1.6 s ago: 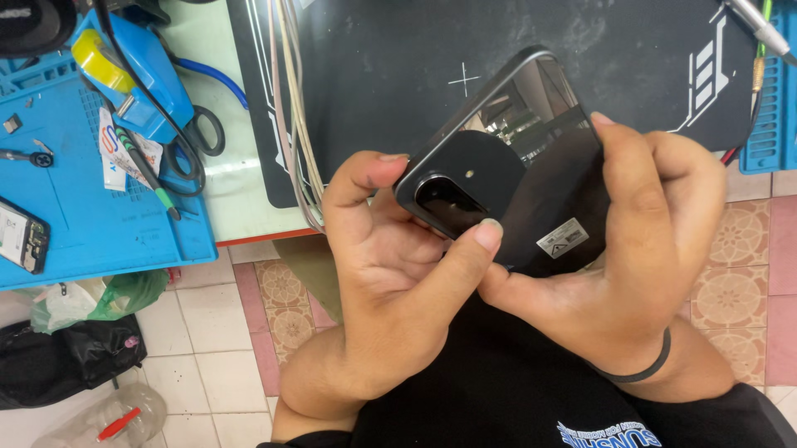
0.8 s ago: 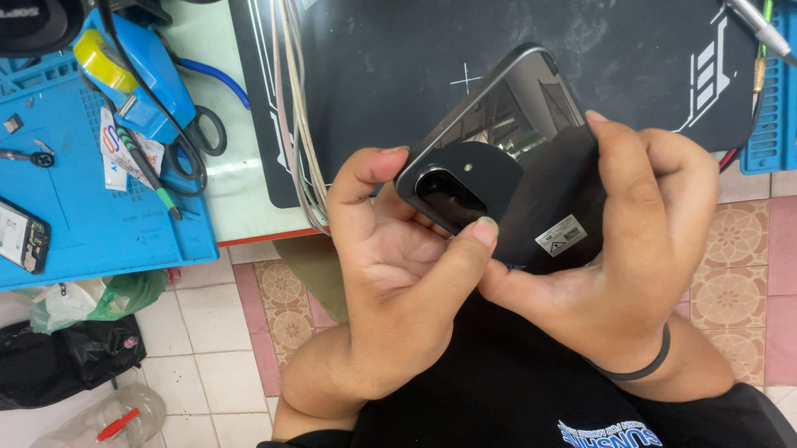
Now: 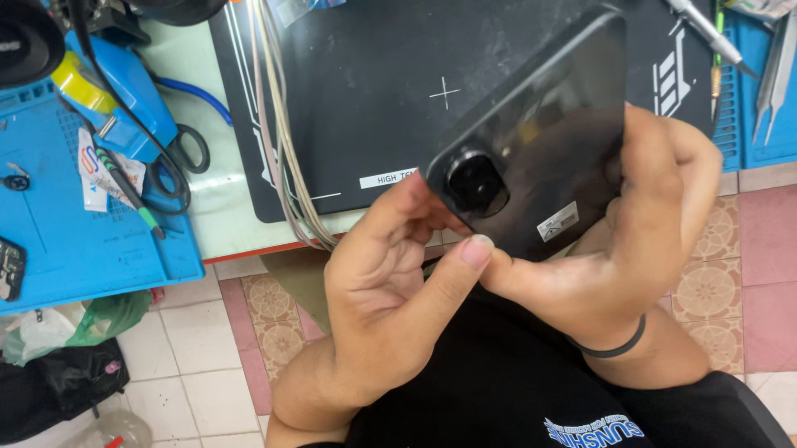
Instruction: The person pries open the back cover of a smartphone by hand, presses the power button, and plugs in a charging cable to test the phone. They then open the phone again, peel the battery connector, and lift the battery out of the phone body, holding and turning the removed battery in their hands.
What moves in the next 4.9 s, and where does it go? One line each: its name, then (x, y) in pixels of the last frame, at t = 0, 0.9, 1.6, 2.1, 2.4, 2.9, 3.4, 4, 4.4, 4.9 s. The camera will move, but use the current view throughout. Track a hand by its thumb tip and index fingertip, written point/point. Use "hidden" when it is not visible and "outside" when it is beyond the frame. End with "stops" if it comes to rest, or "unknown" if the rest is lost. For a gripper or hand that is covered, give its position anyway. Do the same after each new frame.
dark gray smartphone with white sticker: (542, 156) (475, 201) (466, 214) (451, 227) (453, 230) (575, 133) (531, 124) (518, 130) (524, 143) (551, 188)
left hand: (477, 253)/(428, 154) (460, 225)/(405, 179) (438, 254)/(385, 185) (410, 239)/(384, 198) (370, 223)/(377, 197) (416, 237)/(394, 175) (463, 207)/(474, 161) (456, 210)/(471, 167) (457, 230)/(471, 187) (468, 263)/(463, 205)
right hand: (462, 228)/(626, 104) (453, 251)/(547, 167) (440, 261)/(519, 179) (438, 275)/(503, 197) (433, 278)/(499, 202) (501, 198)/(674, 123) (483, 175)/(601, 118) (476, 182)/(587, 124) (478, 197)/(598, 142) (658, 211)/(506, 145)

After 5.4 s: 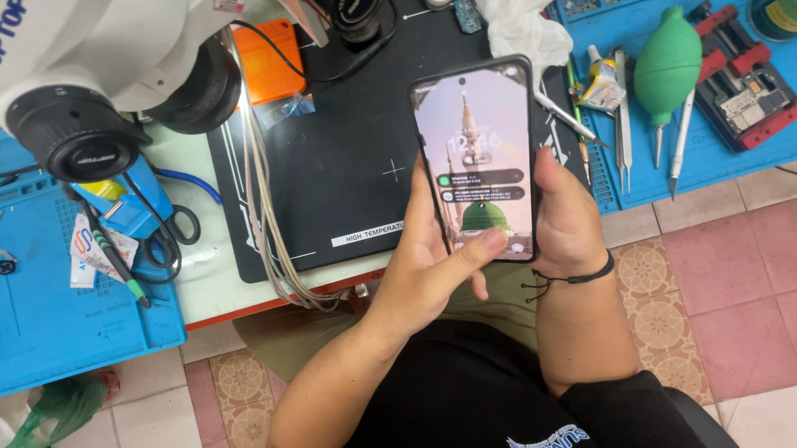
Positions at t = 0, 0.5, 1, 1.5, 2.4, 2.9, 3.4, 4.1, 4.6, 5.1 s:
dark gray smartphone with white sticker: (478, 162) (544, 142) (580, 120) outside outside outside outside outside outside outside
left hand: (492, 236)/(430, 138) (499, 211)/(476, 126) (510, 170)/(506, 89) (764, 196)/(776, 94) outside outside outside outside outside outside
right hand: (556, 147)/(484, 144) (594, 155)/(554, 129) (580, 220)/(673, 81) (733, 277)/outside (776, 331)/outside (788, 311)/outside outside outside outside outside

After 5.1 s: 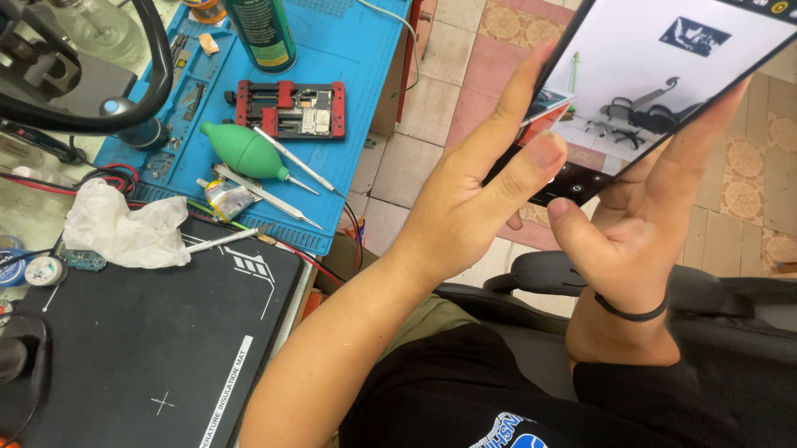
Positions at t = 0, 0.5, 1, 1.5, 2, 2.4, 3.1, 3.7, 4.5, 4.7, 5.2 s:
dark gray smartphone with white sticker: (641, 81) (514, 115) (301, 220) (166, 357) (157, 363) (139, 418) (139, 418) hidden hidden hidden hidden
left hand: (547, 153)/(535, 65) (457, 189)/(434, 98) (307, 330)/(272, 244) outside/(203, 393) outside outside outside outside outside outside outside
right hand: (563, 199)/(730, 108) (473, 222)/(598, 56) (308, 306)/(333, 176) (230, 391)/(161, 331) (214, 378)/(133, 330) (148, 445)/(99, 430) (77, 375)/(79, 364) outside outside outside outside

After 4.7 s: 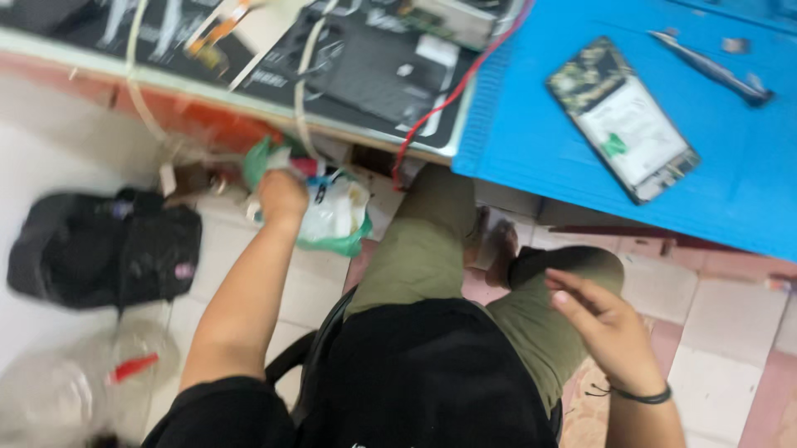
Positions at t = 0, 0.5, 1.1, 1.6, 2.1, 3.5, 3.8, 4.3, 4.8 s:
backless smartphone with exposed white battery: (623, 119) (623, 119) (623, 119) (623, 119) (623, 119) (759, 149) outside outside outside
left hand: (302, 176)/(298, 177) (316, 172)/(315, 161) (457, 225)/(449, 226) (439, 256)/(411, 244) (466, 242)/(437, 243) outside/(763, 138) outside outside outside
right hand: (561, 297)/(555, 274) outside outside/(786, 228) (598, 343)/(601, 352) (632, 319)/(635, 334) outside outside outside outside

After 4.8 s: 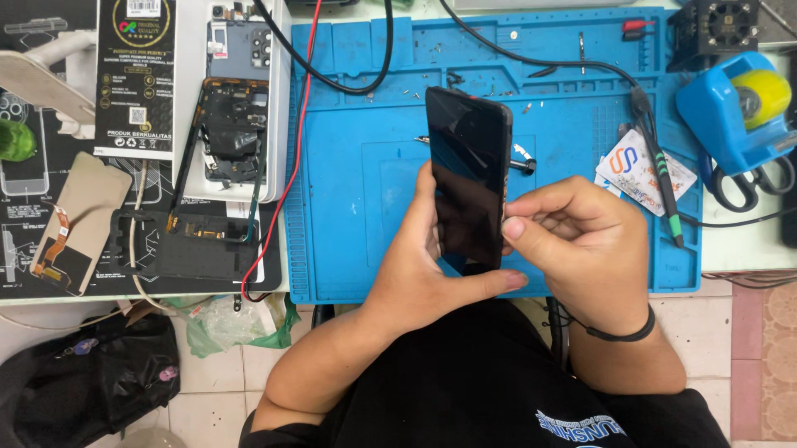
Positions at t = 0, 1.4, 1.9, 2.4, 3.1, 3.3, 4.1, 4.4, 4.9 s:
backless smartphone with exposed white battery: (470, 184) (475, 184) (473, 183) (473, 183) (478, 187) (450, 212) (466, 198) (471, 191) (474, 192)
left hand: (516, 285)/(450, 152) (513, 285)/(450, 150) (511, 283)/(446, 150) (509, 282)/(439, 153) (492, 301)/(460, 159) (464, 325)/(459, 175) (493, 315)/(446, 169) (505, 304)/(448, 165) (505, 301)/(445, 163)
right hand: (510, 224)/(517, 211) (512, 229)/(522, 218) (511, 227)/(520, 216) (512, 229)/(522, 221) (497, 243)/(501, 188) (470, 277)/(472, 208) (495, 251)/(492, 191) (504, 249)/(503, 189) (504, 246)/(507, 190)

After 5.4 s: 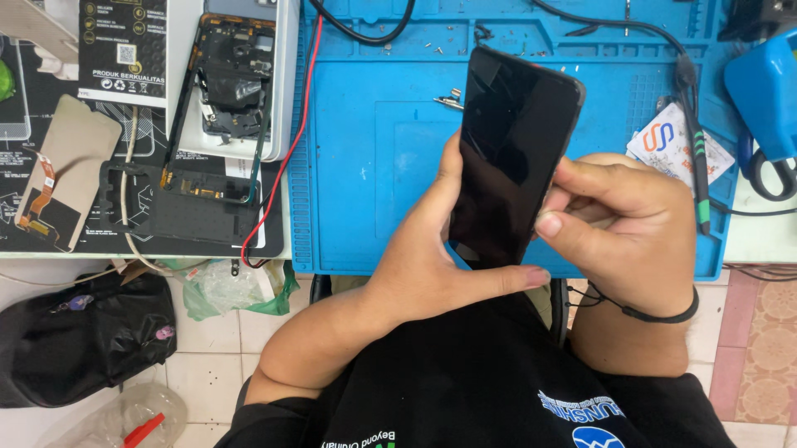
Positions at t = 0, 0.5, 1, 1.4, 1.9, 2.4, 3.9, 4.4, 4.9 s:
backless smartphone with exposed white battery: (512, 162) (533, 157) (598, 145) (591, 152) (567, 155) (569, 154) (575, 155) stops
left hand: (540, 281)/(477, 125) (556, 274)/(483, 119) (595, 274)/(501, 117) (589, 281)/(492, 121) (584, 279)/(488, 123) (582, 278)/(483, 123) stops
right hand: (543, 224)/(556, 173) (569, 218)/(580, 168) (620, 210)/(606, 167) (621, 208)/(607, 171) (602, 208)/(599, 163) (600, 208)/(595, 169) (604, 214)/(601, 174) stops

